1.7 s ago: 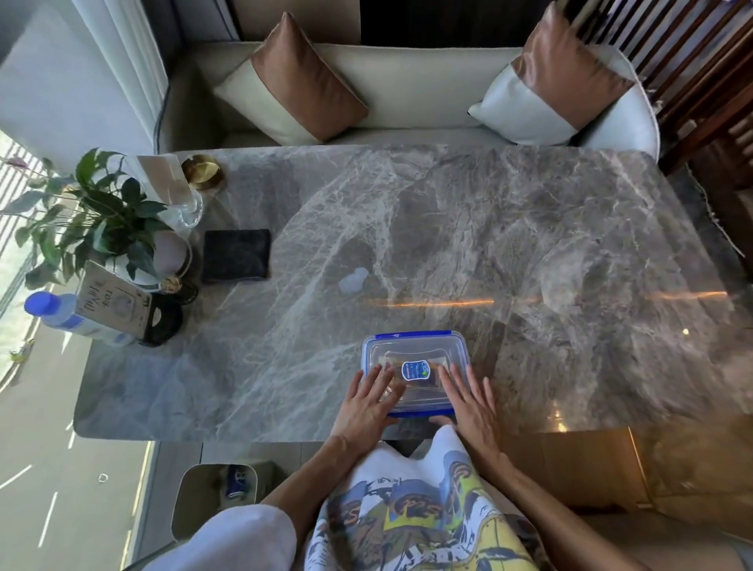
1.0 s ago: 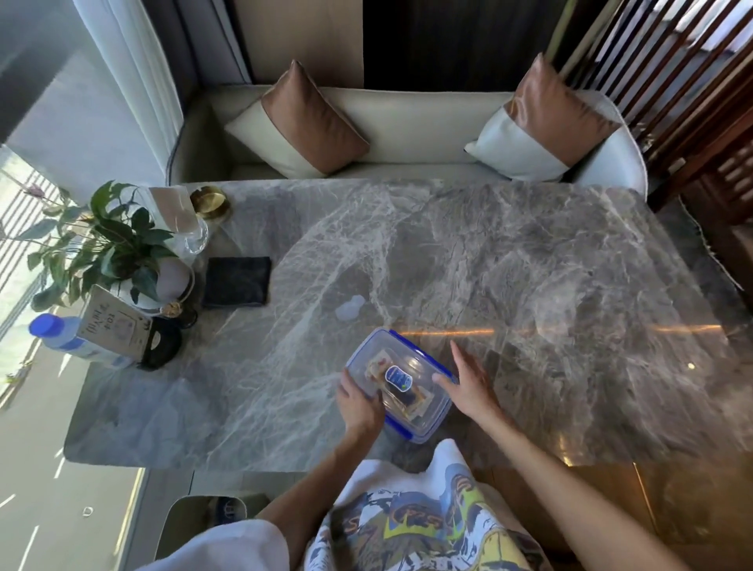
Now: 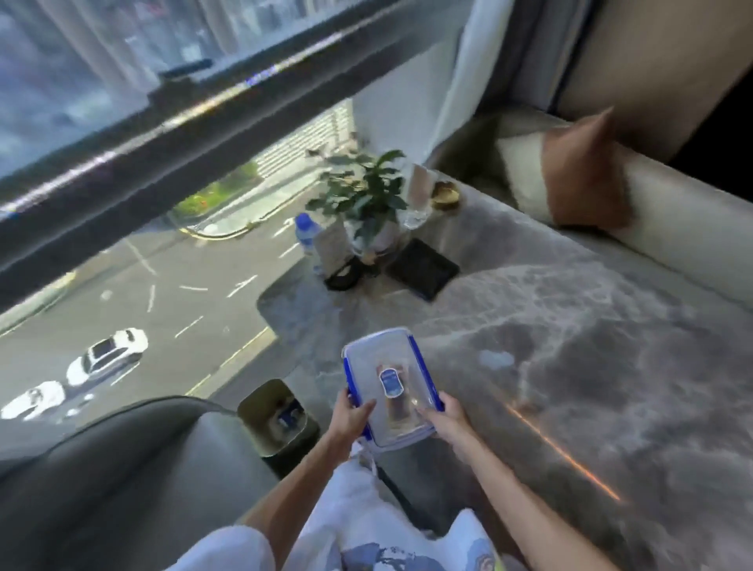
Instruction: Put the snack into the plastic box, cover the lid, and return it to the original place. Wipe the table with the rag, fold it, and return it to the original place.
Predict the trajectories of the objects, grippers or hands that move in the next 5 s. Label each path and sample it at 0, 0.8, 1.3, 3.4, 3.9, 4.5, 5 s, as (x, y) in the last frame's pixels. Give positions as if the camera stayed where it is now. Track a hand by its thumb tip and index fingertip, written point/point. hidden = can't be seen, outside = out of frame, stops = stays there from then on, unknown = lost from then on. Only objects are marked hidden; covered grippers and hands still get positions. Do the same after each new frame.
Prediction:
clear plastic box with blue-clipped lid: (392, 387) (296, 307) (298, 307) (295, 312) stops
dark folded rag: (422, 268) (422, 268) (422, 268) (472, 260) (520, 318) (581, 394) (574, 367)
left hand: (377, 404)/(366, 391) (280, 313)/(270, 315) (282, 314)/(269, 309) (475, 295)/(485, 287) unknown
right hand: (416, 408)/(420, 404) (312, 293)/(320, 286) (312, 295)/(324, 288) (511, 258)/(486, 274) unknown

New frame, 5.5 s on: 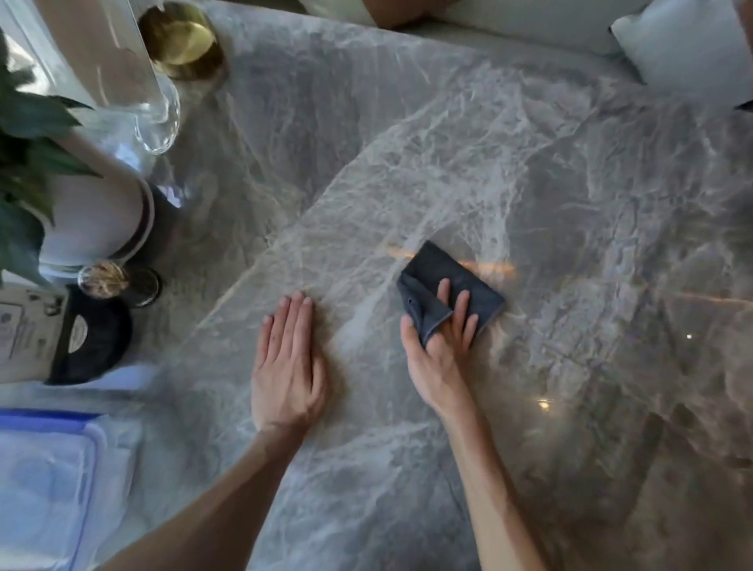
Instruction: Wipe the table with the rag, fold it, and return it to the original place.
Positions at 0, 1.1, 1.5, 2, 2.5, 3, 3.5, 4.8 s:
dark folded rag: (449, 292) (401, 306) (434, 261) (434, 256) (434, 264) (455, 262) (470, 246) (623, 451)
left hand: (312, 349)/(302, 301) (313, 349)/(304, 301) (313, 350)/(305, 301) (312, 351)/(304, 300) (311, 350)/(303, 301) (310, 349)/(304, 302) (312, 349)/(304, 302) (526, 448)/(534, 432)
right hand: (404, 319)/(432, 281) (357, 319)/(372, 279) (389, 264)/(408, 230) (392, 261)/(410, 226) (392, 271)/(409, 231) (403, 271)/(428, 232) (417, 251)/(441, 213) (656, 410)/(614, 404)

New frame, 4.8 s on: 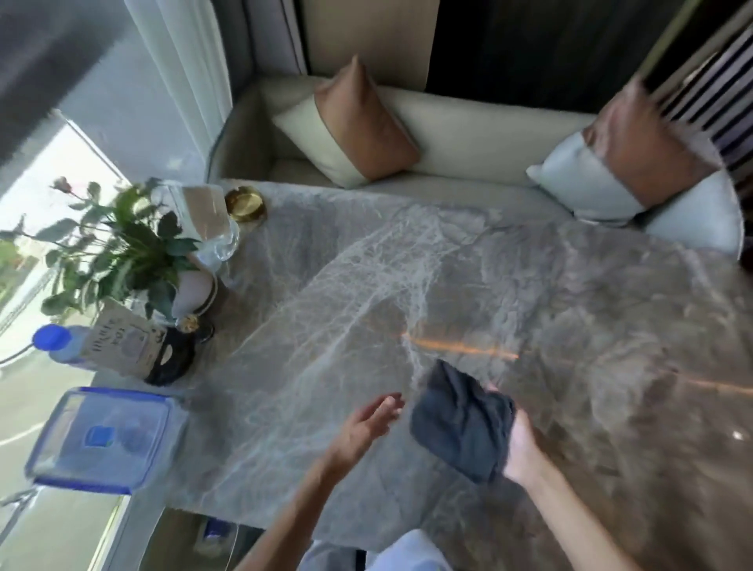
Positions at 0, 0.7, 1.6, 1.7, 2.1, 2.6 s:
dark folded rag: (464, 420) (326, 416) (249, 290) (247, 288) (258, 295) (258, 295)
left hand: (393, 405)/(405, 402) (293, 390)/(299, 384) (232, 316)/(238, 301) (233, 313)/(240, 292) (237, 319)/(238, 287) (237, 310)/(242, 280)
right hand: (480, 394)/(458, 392) (340, 402)/(330, 395) (296, 327)/(279, 307) (288, 310)/(292, 298) (274, 310)/(284, 311) (278, 305)/(273, 274)

